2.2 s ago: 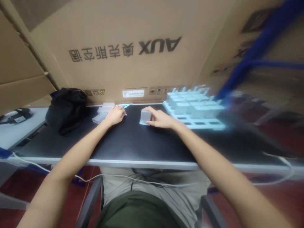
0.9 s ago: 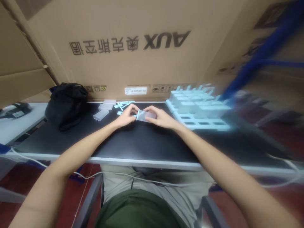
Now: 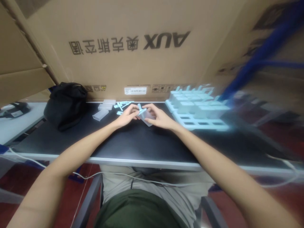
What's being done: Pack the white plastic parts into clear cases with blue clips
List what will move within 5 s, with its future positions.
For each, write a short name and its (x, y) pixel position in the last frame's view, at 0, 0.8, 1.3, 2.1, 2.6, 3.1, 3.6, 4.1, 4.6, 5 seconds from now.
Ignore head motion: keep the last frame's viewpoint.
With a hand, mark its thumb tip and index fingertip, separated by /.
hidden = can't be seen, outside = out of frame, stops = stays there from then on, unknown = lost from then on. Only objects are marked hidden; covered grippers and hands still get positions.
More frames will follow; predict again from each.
clear case with blue lid: (146, 117) (187, 109) (189, 112) (188, 113) (188, 113) (188, 113) hidden hidden hidden hidden
clear plastic case: (105, 108) (105, 108) (105, 108) (105, 108) (105, 108) (106, 106) (107, 104) (115, 104) (131, 99) (144, 106)
light blue plastic stick: (140, 107) (194, 97) (196, 100) hidden hidden hidden hidden hidden hidden hidden
left hand: (140, 112)/(138, 110) (142, 117)/(141, 118) (142, 119)/(141, 119) (143, 121)/(140, 120) (142, 122)/(140, 121) (108, 103)/(104, 100) (108, 106)/(105, 104) (114, 104)/(113, 100) (129, 109)/(133, 100) (139, 127)/(147, 111)
right hand: (145, 120)/(143, 109) (191, 108)/(191, 102) (194, 109)/(195, 105) (195, 105)/(195, 104) (190, 106)/(196, 105) (183, 107)/(195, 106) (179, 95)/(183, 92) (152, 118)/(151, 116) (152, 118)/(150, 117) (147, 117)/(149, 105)

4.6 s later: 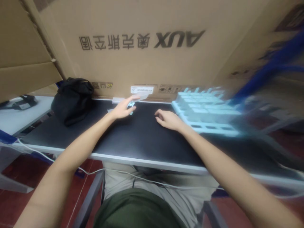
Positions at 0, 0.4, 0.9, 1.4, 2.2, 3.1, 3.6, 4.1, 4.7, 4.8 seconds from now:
clear plastic case: (140, 98) (153, 105) (159, 112) (162, 109) (156, 115) (149, 120) (148, 119) stops
light blue slotted lid: (131, 113) (131, 113) (131, 113) (136, 116) (145, 122) (148, 127) stops
left hand: (136, 108)/(140, 98) (145, 126)/(154, 111) (146, 128)/(157, 117) (132, 111)/(134, 109) (143, 124)/(145, 117) (146, 130)/(144, 119) (147, 129)/(149, 118) (146, 129)/(147, 122) (145, 127)/(142, 122) (145, 126)/(142, 122)
right hand: (158, 118)/(156, 117) (153, 117)/(155, 105) (158, 113)/(160, 109) (158, 112)/(165, 107) (157, 114)/(160, 109) (152, 119)/(149, 110) (150, 125)/(146, 110) (150, 129)/(146, 110) (150, 128)/(148, 108) (152, 127)/(148, 108)

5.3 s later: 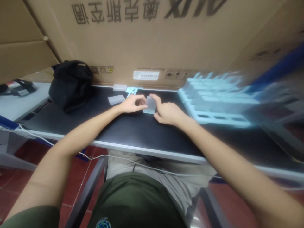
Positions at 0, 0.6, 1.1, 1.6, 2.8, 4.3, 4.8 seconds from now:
clear plastic case: (151, 104) (151, 106) (155, 104) (161, 101) (159, 107) (261, 107) (252, 115)
light blue slotted lid: (149, 111) (148, 112) (151, 111) (157, 108) (155, 109) (263, 93) (259, 104)
light blue plastic stick: hidden hidden (135, 91) (144, 103) (148, 108) (274, 84) (277, 98)
left hand: (149, 109)/(145, 106) (134, 98)/(133, 97) (137, 100)/(138, 100) (138, 106)/(145, 106) (148, 105)/(145, 105) (153, 103)/(152, 108) (154, 107)/(152, 111)
right hand: (157, 113)/(152, 95) (147, 110)/(154, 97) (150, 109)/(155, 96) (157, 104)/(163, 92) (159, 103)/(165, 103) (245, 94)/(267, 90) (231, 113)/(270, 105)

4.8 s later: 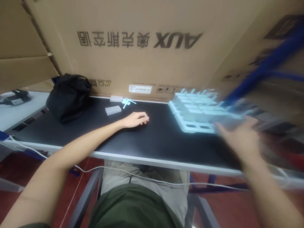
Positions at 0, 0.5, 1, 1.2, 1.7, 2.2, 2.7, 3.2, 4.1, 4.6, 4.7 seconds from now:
clear plastic case: (113, 110) (113, 110) (116, 108) (117, 108) (120, 106) (131, 108) (133, 107) (141, 108) (149, 116) stops
light blue slotted lid: (126, 101) (126, 101) (126, 101) (126, 101) (132, 107) (147, 114) (151, 113) (146, 123) stops
light blue plastic stick: (125, 105) (125, 105) (126, 107) (127, 108) (128, 109) (141, 114) (140, 114) hidden hidden hidden hidden
left hand: (149, 118)/(147, 122) (149, 121)/(147, 123) (124, 107)/(122, 107) (127, 110)/(123, 110) (125, 98)/(124, 100) (132, 105)/(134, 101) (135, 109)/(136, 100) (143, 114)/(140, 104) (145, 127)/(151, 111) (146, 125)/(152, 108) (146, 125)/(152, 107)

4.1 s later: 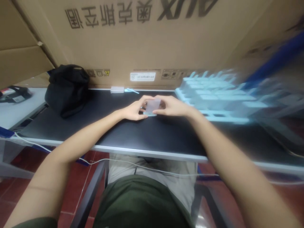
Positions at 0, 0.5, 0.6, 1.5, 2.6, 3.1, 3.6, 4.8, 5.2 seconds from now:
clear plastic case: (152, 106) (152, 104) (152, 104) (149, 105) (149, 105) (149, 105) (146, 102) (140, 99) (136, 96)
light blue slotted lid: (150, 114) (150, 112) (150, 112) (148, 112) (148, 111) (148, 111) (145, 109) (140, 106) (143, 101)
left hand: (148, 119)/(154, 100) (149, 116)/(155, 96) (149, 116)/(155, 96) (145, 116)/(151, 96) (143, 114)/(150, 97) (143, 113)/(150, 97) (144, 108)/(145, 96) (140, 105)/(143, 90) (140, 100)/(133, 89)
right hand: (153, 113)/(153, 106) (152, 111)/(150, 99) (152, 111)/(149, 98) (149, 111)/(145, 96) (152, 110)/(147, 99) (153, 110)/(147, 100) (149, 108)/(146, 90) (152, 107)/(152, 108) (152, 103)/(151, 104)

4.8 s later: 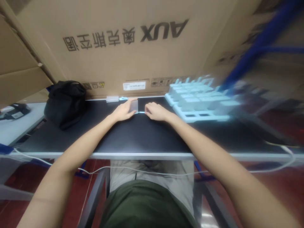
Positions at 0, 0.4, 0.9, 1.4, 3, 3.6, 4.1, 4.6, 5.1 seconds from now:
clear plastic case: (133, 106) (130, 105) (130, 106) (138, 110) (212, 109) (209, 111) hidden hidden hidden
clear plastic case: (112, 99) (112, 99) (112, 99) (112, 99) (112, 99) (112, 99) (114, 99) (119, 102) (123, 104)
light blue slotted lid: (135, 113) (137, 109) (137, 106) (141, 104) hidden hidden hidden hidden hidden
light blue plastic stick: (142, 112) (142, 109) (141, 105) (144, 99) hidden hidden hidden hidden hidden
light blue plastic stick: (123, 99) (123, 99) (123, 99) (123, 99) (123, 99) (123, 99) (123, 99) (125, 100) (132, 110)
left hand: (135, 112)/(136, 99) (134, 107)/(127, 98) (133, 107)/(125, 103) (139, 113)/(137, 101) (143, 121)/(147, 120) (143, 121)/(147, 119) (119, 106)/(118, 99) (119, 106)/(118, 102) (125, 109)/(123, 101)
right hand: (146, 113)/(146, 114) (145, 109)/(145, 110) (144, 105)/(143, 107) (142, 106)/(143, 94) (205, 106)/(217, 99) (199, 113)/(216, 101) unknown

